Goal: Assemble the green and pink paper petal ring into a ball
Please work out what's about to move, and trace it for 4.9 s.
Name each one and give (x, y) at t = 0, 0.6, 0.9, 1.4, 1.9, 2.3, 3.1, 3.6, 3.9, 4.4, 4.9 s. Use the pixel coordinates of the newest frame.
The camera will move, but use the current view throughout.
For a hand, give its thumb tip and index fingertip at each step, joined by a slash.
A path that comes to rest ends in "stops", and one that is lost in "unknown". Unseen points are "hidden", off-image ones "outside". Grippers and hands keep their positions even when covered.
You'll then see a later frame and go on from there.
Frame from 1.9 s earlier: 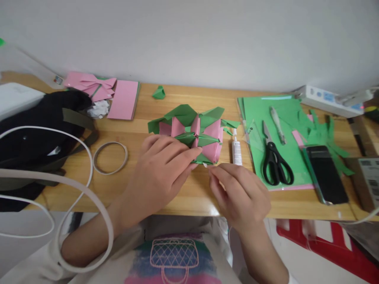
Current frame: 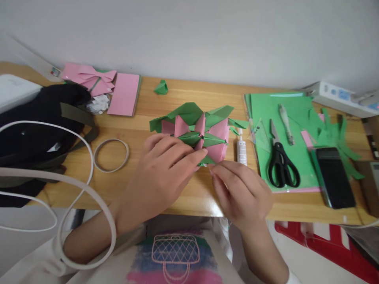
green and pink paper petal ring: (193, 134) (193, 136) (194, 137) (194, 138) (194, 138) (194, 137) (188, 169) (186, 164) stops
small white piece of tape: (206, 165) (208, 167) (209, 169) (206, 169) (205, 170) (204, 168) (198, 205) (197, 200) (199, 200) (197, 199) (197, 202)
left hand: (197, 162)/(206, 155) (195, 163)/(199, 167) (197, 163)/(200, 169) (196, 163)/(203, 164) (190, 167)/(201, 163) (187, 167)/(198, 169) (181, 207)/(187, 208) (181, 201)/(189, 206) (182, 201)/(188, 208) (181, 198)/(193, 204) (183, 204)/(194, 209)
right hand: (215, 172)/(210, 171) (214, 171)/(208, 170) (213, 174)/(209, 171) (216, 180)/(212, 183) (219, 176)/(213, 174) (214, 170)/(207, 164) (210, 205)/(205, 207) (212, 199)/(208, 204) (209, 197)/(210, 202) (207, 198)/(205, 199) (205, 208)/(201, 208)

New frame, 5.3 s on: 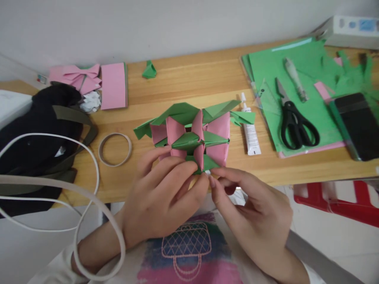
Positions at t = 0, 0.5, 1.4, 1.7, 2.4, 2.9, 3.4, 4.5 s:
right hand: (214, 179)/(212, 175) (216, 180)/(213, 176) (216, 180)/(211, 177) (215, 178)/(210, 177) (218, 174)/(215, 177) (223, 177)/(214, 180) (225, 181)/(215, 183) (221, 175)/(215, 176)

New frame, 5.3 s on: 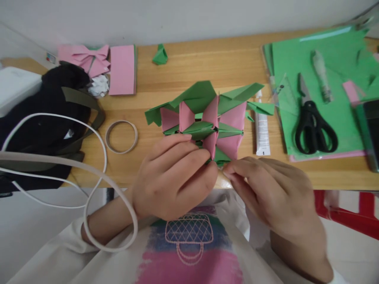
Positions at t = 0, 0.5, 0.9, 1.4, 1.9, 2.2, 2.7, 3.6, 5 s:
left hand: (207, 169)/(214, 170) (209, 165)/(217, 169) (206, 166)/(215, 168) (205, 164)/(213, 165) (209, 164)/(217, 169) (209, 164)/(215, 171) (208, 164)/(216, 170) (211, 170)/(216, 163) (207, 159)/(210, 159)
right hand: (229, 172)/(228, 177) (237, 171)/(235, 172) (229, 170)/(222, 165) (227, 168)/(225, 172) (234, 162)/(225, 160) (235, 161)/(230, 169) (242, 159)/(232, 167) (232, 157)/(227, 167) (214, 188)/(211, 191)

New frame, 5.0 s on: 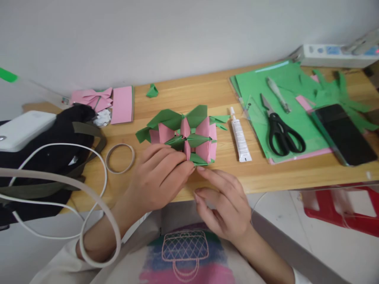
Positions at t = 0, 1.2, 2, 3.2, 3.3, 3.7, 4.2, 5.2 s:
green and pink paper petal ring: (182, 137) (179, 140) (172, 136) (182, 124) (181, 125) (181, 127) (183, 126) (185, 124)
left hand: (189, 166)/(191, 166) (215, 158)/(214, 149) (193, 156)/(195, 158) (190, 155)/(201, 151) (189, 154)/(201, 150) (186, 153)/(195, 157) (194, 152)/(196, 153) (194, 154)/(201, 154)
right hand: (200, 193)/(196, 195) (95, 116)/(96, 108) unknown

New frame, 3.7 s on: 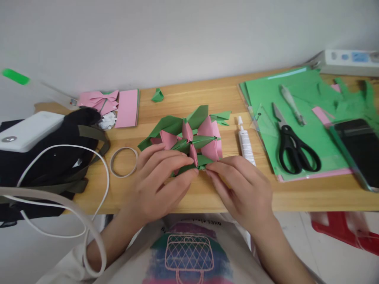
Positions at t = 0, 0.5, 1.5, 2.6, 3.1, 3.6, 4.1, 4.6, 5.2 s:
left hand: (188, 170)/(197, 176) (196, 169)/(199, 171) (196, 173)/(203, 173) (192, 172)/(201, 169) (192, 172)/(201, 169) (192, 172)/(200, 169) (195, 170)/(202, 173) stops
right hand: (212, 170)/(206, 170) (211, 170)/(208, 170) (213, 170)/(210, 169) (212, 183)/(206, 171) (210, 176)/(203, 167) (212, 169)/(207, 172) (212, 169)/(210, 169) (209, 170)/(201, 156) (205, 169)/(198, 163)

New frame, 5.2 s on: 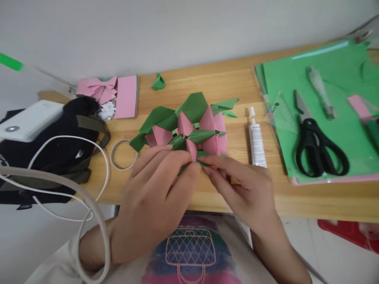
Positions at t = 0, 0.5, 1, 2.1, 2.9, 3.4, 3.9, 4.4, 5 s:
green and pink paper petal ring: (184, 133) (185, 132) (179, 136) (175, 146) (180, 143) (182, 143) (182, 143) (182, 143) (173, 142)
left hand: (192, 170)/(200, 172) (192, 164)/(194, 163) (186, 171)/(193, 173) (169, 173)/(174, 171) (172, 150)/(179, 146) (175, 148)/(182, 144) (178, 147)/(179, 141) (175, 147)/(179, 142) (170, 155)/(175, 156)
right hand: (207, 169)/(199, 162) (208, 169)/(198, 167) (204, 170)/(197, 169) (206, 171)/(208, 168) (207, 176)/(202, 175) (208, 176)/(202, 176) (208, 177)/(202, 176) (208, 176)/(200, 177) (192, 149)/(186, 142)

